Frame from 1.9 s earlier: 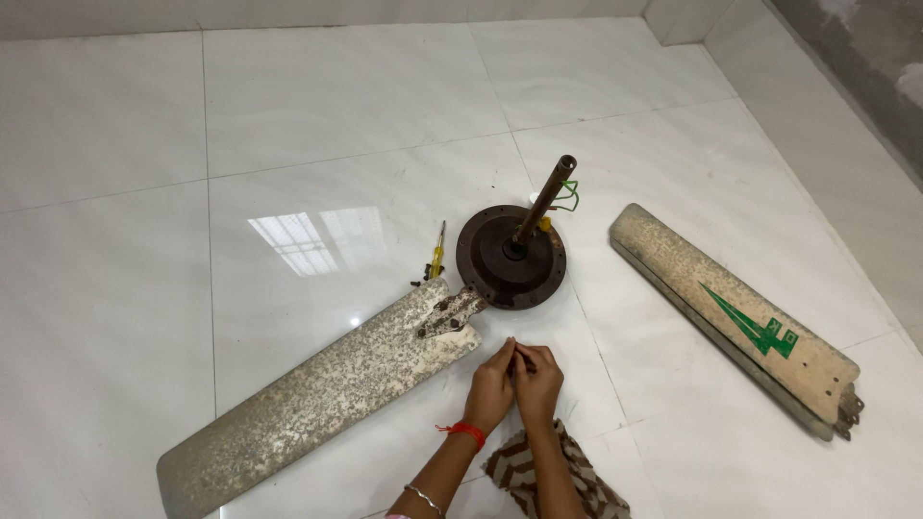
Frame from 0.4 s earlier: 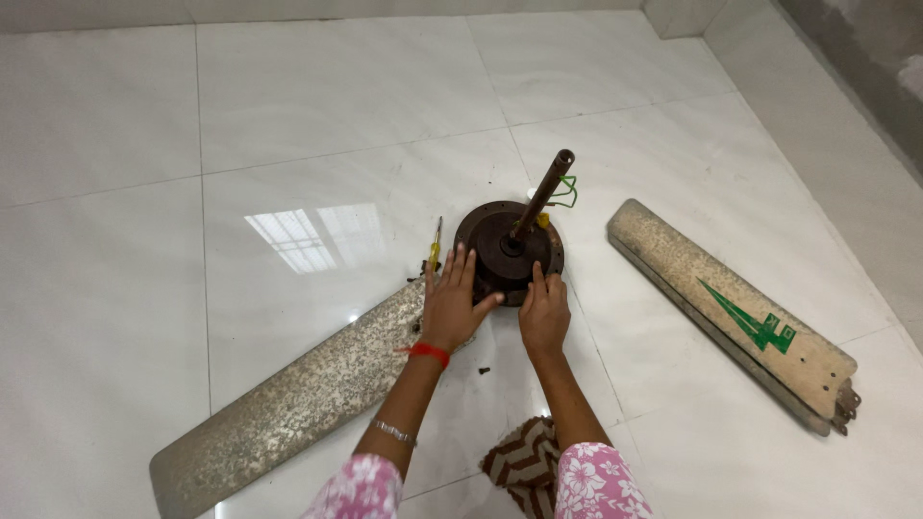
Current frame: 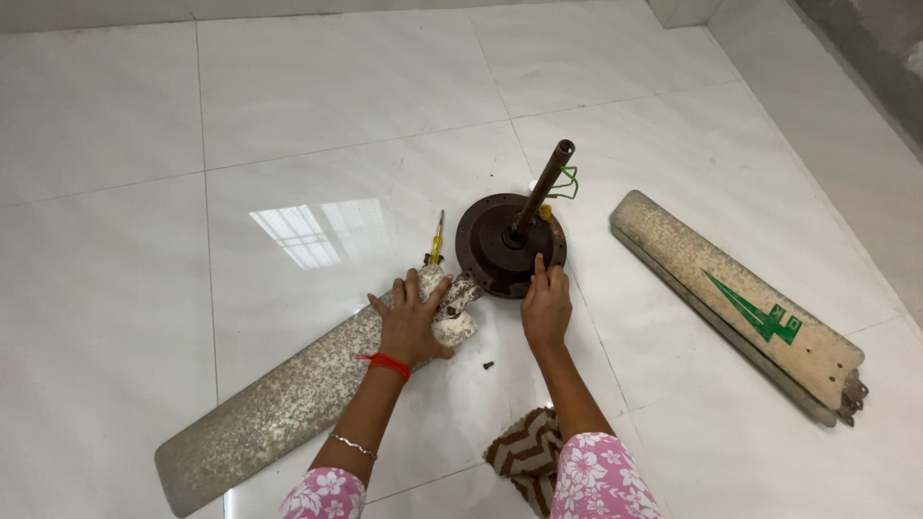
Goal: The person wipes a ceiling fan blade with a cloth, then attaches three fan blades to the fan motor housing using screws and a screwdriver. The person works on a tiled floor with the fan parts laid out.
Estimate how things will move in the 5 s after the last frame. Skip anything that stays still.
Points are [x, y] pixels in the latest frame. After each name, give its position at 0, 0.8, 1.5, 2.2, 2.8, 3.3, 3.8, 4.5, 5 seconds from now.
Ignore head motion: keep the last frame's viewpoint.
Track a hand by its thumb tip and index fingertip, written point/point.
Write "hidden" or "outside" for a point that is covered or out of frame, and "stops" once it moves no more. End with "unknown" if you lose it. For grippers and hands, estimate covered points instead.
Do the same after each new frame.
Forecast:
speckled fan blade: [314, 389] [292, 408] [289, 412] [302, 423] [300, 427] [304, 417] [303, 418] [312, 405] [324, 391]
right hand: [533, 280]/[540, 257] [487, 288]/[481, 275] [482, 285]/[472, 281] [470, 282]/[472, 277] [473, 286]/[483, 281] [475, 292]/[486, 268] [474, 288]/[479, 273] [475, 288]/[488, 276] [481, 287]/[488, 269]

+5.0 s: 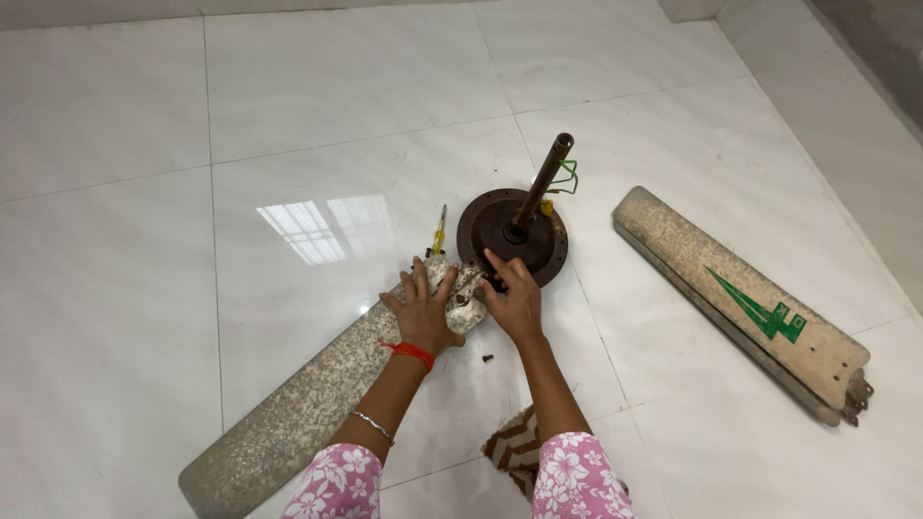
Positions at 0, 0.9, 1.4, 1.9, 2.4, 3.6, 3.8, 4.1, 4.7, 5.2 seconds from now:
speckled fan blade: [326, 386] [318, 387] [314, 416] [303, 410] [297, 405] [297, 389] [297, 393] [300, 402] [310, 411] [314, 404]
left hand: [463, 347]/[454, 266] [416, 351]/[454, 309] [419, 357]/[462, 313] [413, 357]/[459, 315] [398, 360]/[454, 308] [406, 367]/[454, 309] [403, 366]/[454, 309] [409, 368]/[455, 309] stops
right hand: [481, 283]/[487, 265] [481, 281]/[486, 268] [482, 279]/[482, 269] [476, 278]/[488, 277] [471, 277]/[485, 278] [476, 275]/[485, 275] [475, 279]/[484, 268] [475, 277]/[481, 273] [475, 278]/[484, 271] [478, 361]/[470, 352]

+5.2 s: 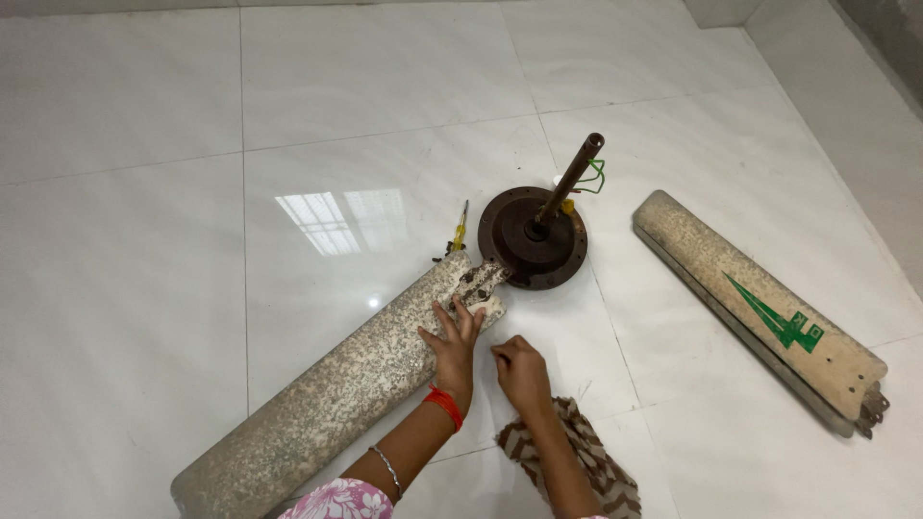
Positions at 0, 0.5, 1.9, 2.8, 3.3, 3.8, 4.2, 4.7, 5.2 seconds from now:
speckled fan blade: [337, 389] [349, 383] [318, 377] [337, 368] [332, 354] [332, 354] [332, 354] [332, 354] [329, 338]
small dark screw: [495, 350] [494, 253] [479, 258] [484, 256] [479, 256] [479, 252] [481, 252] [479, 253] hidden
left hand: [433, 361]/[481, 306] [432, 362]/[484, 308] [418, 371]/[469, 305] [430, 358]/[472, 304] [463, 375]/[449, 338] [463, 375]/[444, 338] stops
right hand: [499, 356]/[492, 347] [498, 253]/[493, 245] [477, 263]/[493, 257] [489, 261]/[487, 252] [479, 259]/[490, 252] [479, 256]/[495, 249] stops

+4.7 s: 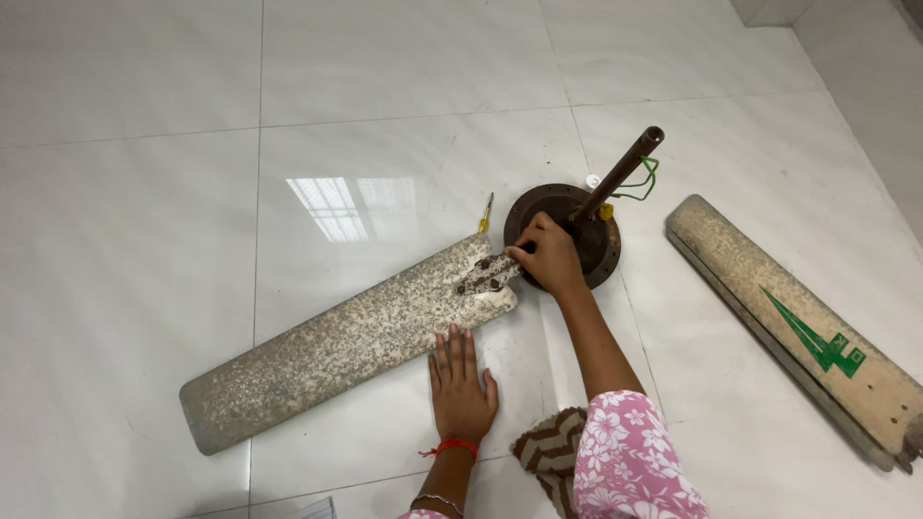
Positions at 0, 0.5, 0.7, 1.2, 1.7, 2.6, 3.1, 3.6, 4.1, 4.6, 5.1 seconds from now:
speckled fan blade: [349, 340] [348, 327] [347, 327] [343, 266] [382, 163] [510, 99] stops
speckled fan blade with green logo: [800, 320] [800, 320] [800, 320] [800, 320] [800, 320] [800, 320] [800, 320] [804, 305] [809, 297] [895, 344] outside
left hand: [484, 372]/[465, 331] [484, 371]/[464, 329] [485, 371]/[466, 330] [485, 372]/[470, 330] [484, 368]/[470, 325] [486, 370]/[478, 330] [617, 353]/[653, 328] [788, 372]/[816, 339] [804, 355]/[822, 328] [852, 334]/[877, 332] [898, 369]/[894, 367]
right hand: [506, 252]/[520, 247] [505, 245]/[524, 245] [511, 249]/[519, 242] [511, 236]/[519, 236] [518, 206]/[528, 207] [532, 347]/[532, 317] [783, 391]/[827, 363] [821, 397]/[852, 376] [840, 393]/[850, 370] outside outside

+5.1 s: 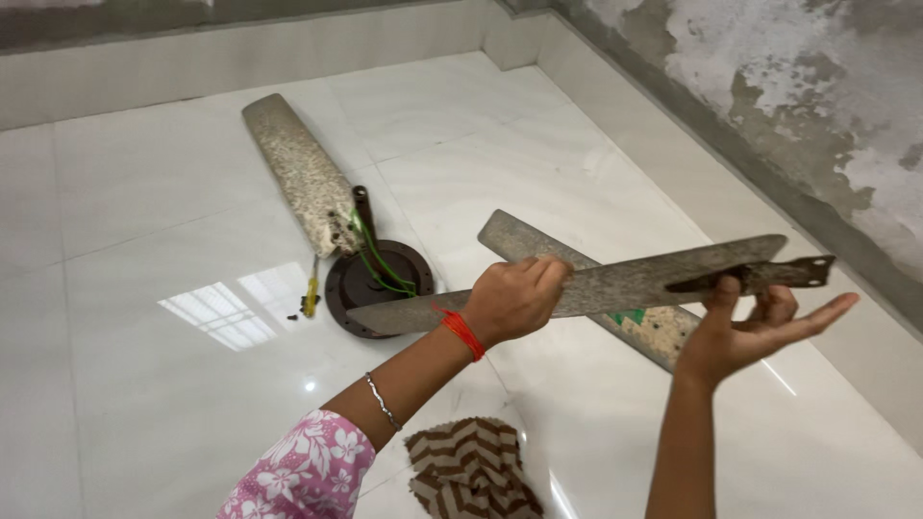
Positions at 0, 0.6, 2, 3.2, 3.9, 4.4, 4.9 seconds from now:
brown fan motor housing with rod: [379, 285] [379, 285] [376, 296] [355, 297] [309, 291] stops
speckled fan blade with green logo: [591, 288] [246, 398] [166, 440] [142, 450] [131, 456] stops
left hand: [559, 275]/[558, 275] [278, 353]/[264, 360] [378, 372]/[349, 319] [363, 340]/[328, 303] [311, 317]/[308, 305] [306, 306]/[308, 304] [376, 379]/[376, 370]
right hand: [720, 278]/[844, 299] [395, 345]/[455, 318] [416, 310]/[429, 285] [409, 323]/[436, 300] [330, 310]/[319, 306] [321, 302]/[311, 303] [385, 376]/[380, 368]

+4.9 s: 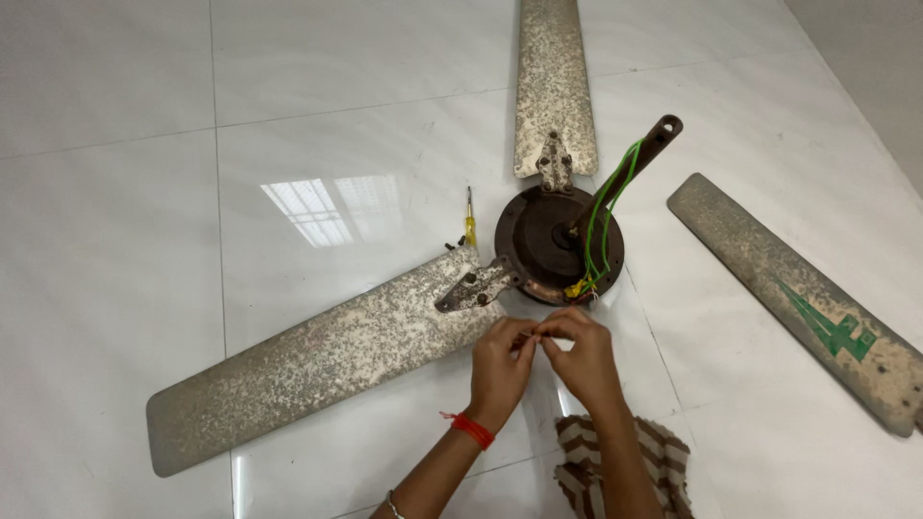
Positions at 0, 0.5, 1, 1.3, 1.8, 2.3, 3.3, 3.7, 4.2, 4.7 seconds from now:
speckled fan blade with green logo: [329, 359] [336, 362] [284, 364] [274, 371] [271, 371] [268, 374] [268, 359] [270, 345] [268, 342] [261, 341]
small dark screw: [537, 336] [528, 289] [513, 268] [511, 266] [506, 267] [506, 269] [498, 269] stops
left hand: [535, 338]/[535, 327] [476, 343]/[480, 344] [431, 332]/[446, 363] [444, 336]/[463, 347] [446, 329]/[464, 337] [443, 329]/[460, 337] [438, 324]/[455, 335] [434, 322]/[448, 323] [437, 323]/[451, 325] [434, 325]/[450, 332]
right hand: [543, 335]/[538, 325] [538, 297]/[530, 287] [518, 275]/[513, 265] [515, 269]/[513, 259] [517, 272]/[509, 263] [517, 274]/[509, 265] [507, 275]/[498, 266] [508, 276]/[500, 267] [509, 280]/[503, 260] [514, 277]/[503, 273]

